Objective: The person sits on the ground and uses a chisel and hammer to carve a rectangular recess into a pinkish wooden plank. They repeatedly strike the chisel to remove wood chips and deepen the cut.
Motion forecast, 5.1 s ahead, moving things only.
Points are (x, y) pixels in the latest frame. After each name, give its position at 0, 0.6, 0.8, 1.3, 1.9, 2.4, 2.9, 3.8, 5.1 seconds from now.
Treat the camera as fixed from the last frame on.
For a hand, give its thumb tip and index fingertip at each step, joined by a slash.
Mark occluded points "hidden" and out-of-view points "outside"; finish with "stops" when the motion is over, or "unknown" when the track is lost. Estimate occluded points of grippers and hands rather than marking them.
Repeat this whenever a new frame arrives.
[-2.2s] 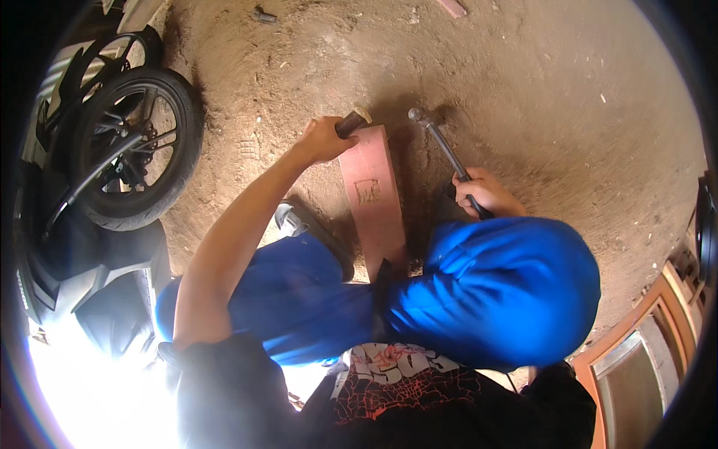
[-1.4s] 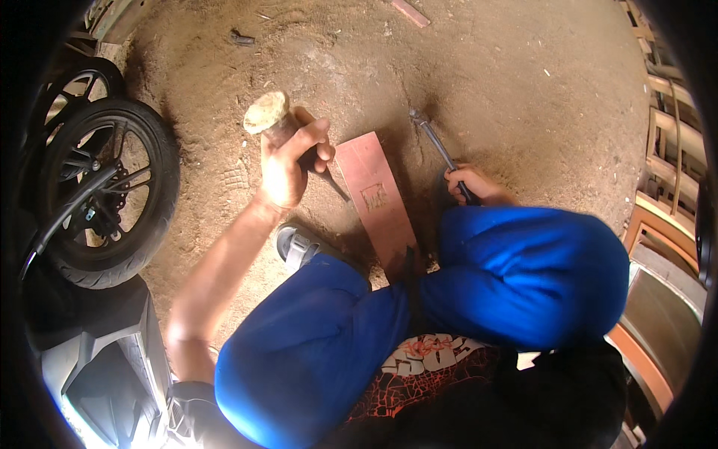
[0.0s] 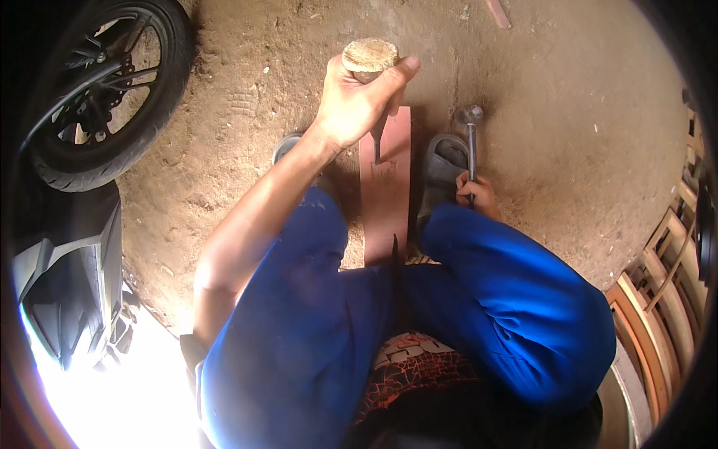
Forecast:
chisel with worn wooden handle: (376, 107) (379, 94) (378, 89) (385, 83) (397, 90) (402, 92) stops
metal hammer with black grip: (472, 163) (473, 166) (473, 164) (515, 150) (528, 40) (621, 24) (606, 46) (531, 79) (544, 79)
left hand: (414, 67)/(401, 90) (422, 47)/(401, 77) (415, 36)/(399, 65) (430, 50)/(414, 69) (437, 55)/(424, 74) (447, 71)/(449, 67) (442, 64)/(443, 56) (437, 56)/(430, 65) (440, 58)/(434, 65)
right hand: (462, 190)/(461, 186) (463, 193)/(462, 189) (461, 191)/(461, 186) (516, 156)/(515, 155) (547, 33)/(536, 76) (629, 22)/(621, 55) (636, 65)/(627, 115) (562, 53)/(553, 96) (567, 71)/(551, 114)

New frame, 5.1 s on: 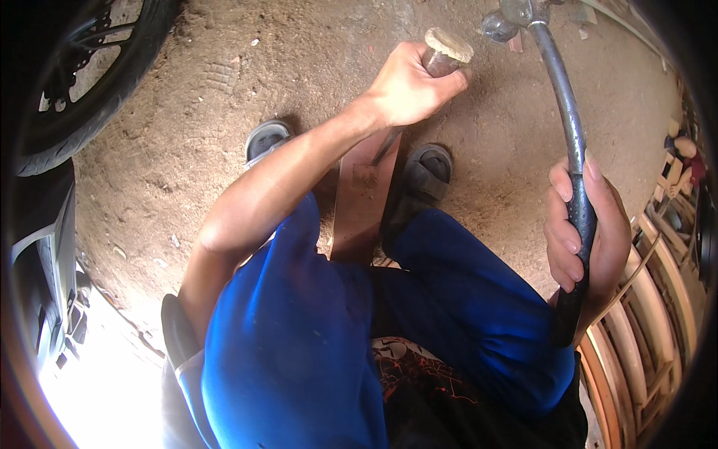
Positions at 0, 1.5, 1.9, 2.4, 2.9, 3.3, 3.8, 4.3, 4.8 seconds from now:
metal hammer with black grip: (576, 152) (577, 146) (572, 139) (569, 117) (552, 116) (583, 107) (574, 94) (561, 100) (535, 97)
left hand: (463, 78)/(453, 82) (482, 75)/(458, 66) (485, 68)/(458, 72) (479, 67)/(459, 65) (478, 71)/(462, 63) (475, 64)/(452, 68) (470, 61)/(450, 73) (464, 63)/(447, 75) (457, 61)/(441, 73)
right hand: (598, 152)/(571, 186) (595, 151)/(568, 181) (593, 131)/(568, 158) (591, 95)/(581, 124) (566, 95)/(558, 121) (598, 90)/(585, 109) (592, 78)/(574, 101) (576, 69)/(558, 98) (542, 64)/(531, 97)

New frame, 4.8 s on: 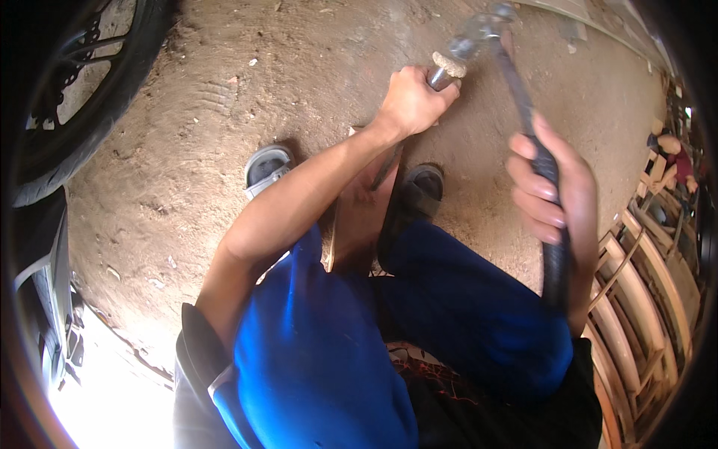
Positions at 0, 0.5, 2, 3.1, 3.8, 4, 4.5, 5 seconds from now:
chisel with worn wooden handle: (413, 121) (415, 120) (411, 126) (408, 125) (396, 120) (400, 126) (392, 133) (382, 132)
metal hammer with black grip: (536, 140) (583, 125) (543, 170) (526, 157) (618, 178) (594, 186) (565, 222) (589, 296)
left hand: (458, 87)/(441, 96) (458, 95)/(441, 100) (457, 95)/(436, 90) (458, 95)/(439, 91) (445, 82)/(428, 90) (445, 82)/(429, 94) (440, 93)/(424, 99) (423, 129)/(386, 118)
right hand: (546, 108)/(533, 142) (582, 112)/(565, 142) (571, 147)/(550, 180) (545, 142)/(530, 173) (620, 161)/(602, 189) (606, 165)/(587, 194) (559, 217)/(536, 185) (595, 297)/(567, 269)

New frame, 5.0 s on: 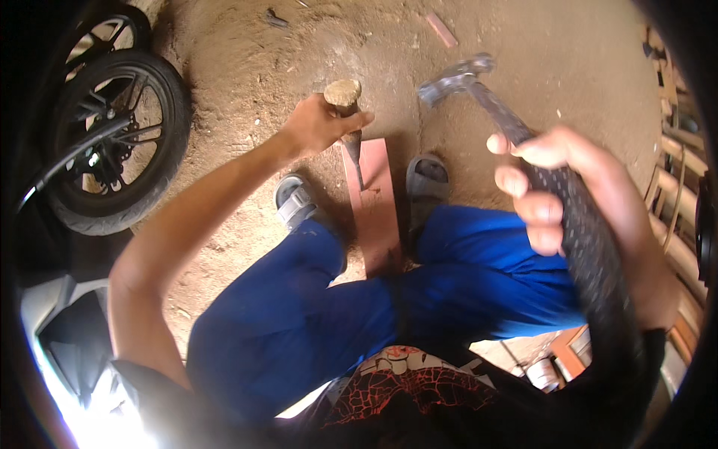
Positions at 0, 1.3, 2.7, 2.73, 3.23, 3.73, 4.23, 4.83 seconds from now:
chisel with worn wooden handle: (351, 135) (361, 131) (363, 124) (364, 123) (364, 125) (371, 124) stops
metal hammer with black grip: (533, 152) (507, 118) (463, 31) (455, 48) (450, 62) (449, 65) (471, 53) (467, 69)
left hand: (375, 119)/(355, 126) (378, 119)/(354, 122) (383, 108)/(370, 113) (383, 108)/(369, 114) (388, 107)/(372, 117) (392, 106)/(379, 109) (386, 101)/(378, 106) (396, 107)/(388, 113)
right hand: (525, 141)/(492, 143) (512, 129)/(504, 144) (456, 17)/(448, 40) (449, 32)/(445, 55) (444, 46)/(448, 64) (444, 54)/(451, 74) (449, 37)/(461, 59) (443, 46)/(459, 66)

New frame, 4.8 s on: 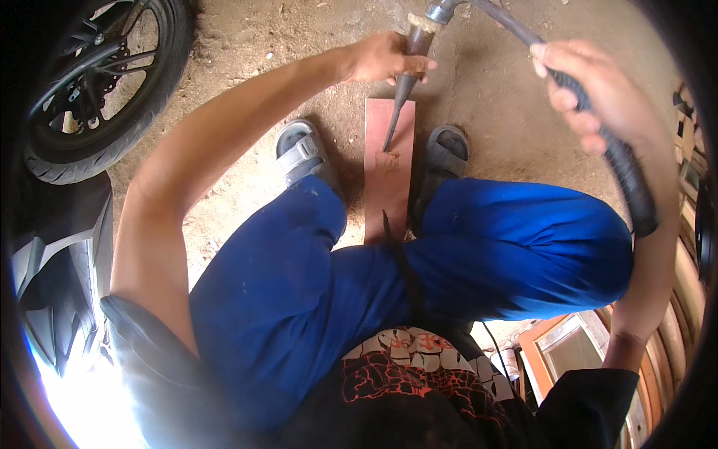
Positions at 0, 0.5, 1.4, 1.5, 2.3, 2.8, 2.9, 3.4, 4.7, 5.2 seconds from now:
chisel with worn wooden handle: (406, 81) (410, 80) (385, 77) (398, 77) (411, 90) (402, 89) (405, 91) (399, 89) (410, 87) (407, 89)
metal hammer with black grip: (555, 67) (567, 63) (584, 86) (591, 96) (596, 107) (598, 107) (598, 104) (599, 107) (583, 116) (583, 101)
left hand: (443, 72)/(427, 74) (442, 66)/(425, 71) (427, 51)/(392, 51) (429, 58)/(398, 56) (439, 82)/(409, 71) (426, 79)/(397, 70) (429, 78)/(401, 69) (430, 74)/(399, 67) (438, 80)/(406, 68) (436, 79)/(401, 70)
right hand: (540, 34)/(545, 59) (540, 33)/(545, 57) (570, 61)/(573, 83) (570, 69)/(572, 89) (570, 77)/(572, 96) (578, 70)/(577, 93) (577, 69)/(576, 92) (581, 67)/(576, 92) (582, 77)/(569, 103) (583, 61)/(576, 97)

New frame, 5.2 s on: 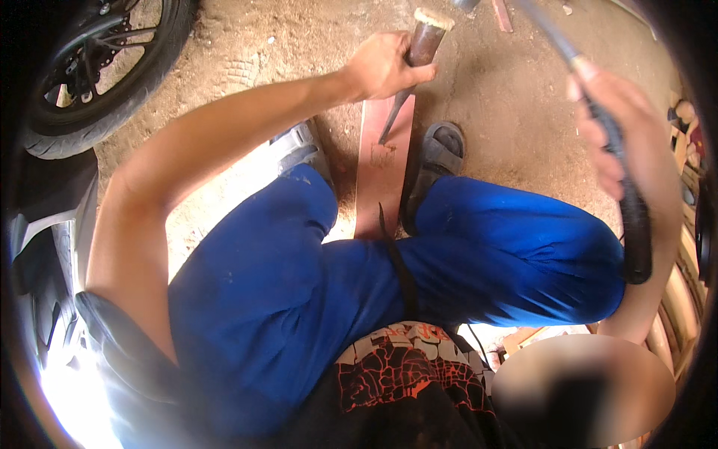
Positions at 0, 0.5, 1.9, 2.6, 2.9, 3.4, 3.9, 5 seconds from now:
chisel with worn wooden handle: (409, 79) (420, 76) (392, 71) (411, 73) (416, 76) (396, 72) (403, 74) (386, 76)
metal hammer with black grip: (592, 95) (620, 76) (607, 110) (599, 91) (590, 76) (556, 48) (558, 35) (530, 40)
left hand: (440, 70)/(405, 59) (435, 67)/(403, 60) (422, 29)/(412, 39) (439, 32)/(426, 34) (442, 37)/(423, 33) (431, 35)/(418, 53) (440, 43)/(426, 55) (426, 40)/(415, 56)
right hand: (594, 57)/(584, 91) (588, 28)/(579, 56) (589, 79)/(584, 101) (577, 63)/(570, 80) (573, 39)/(557, 61) (546, 9)/(537, 43) outside/(535, 30) (511, 3)/(518, 29)

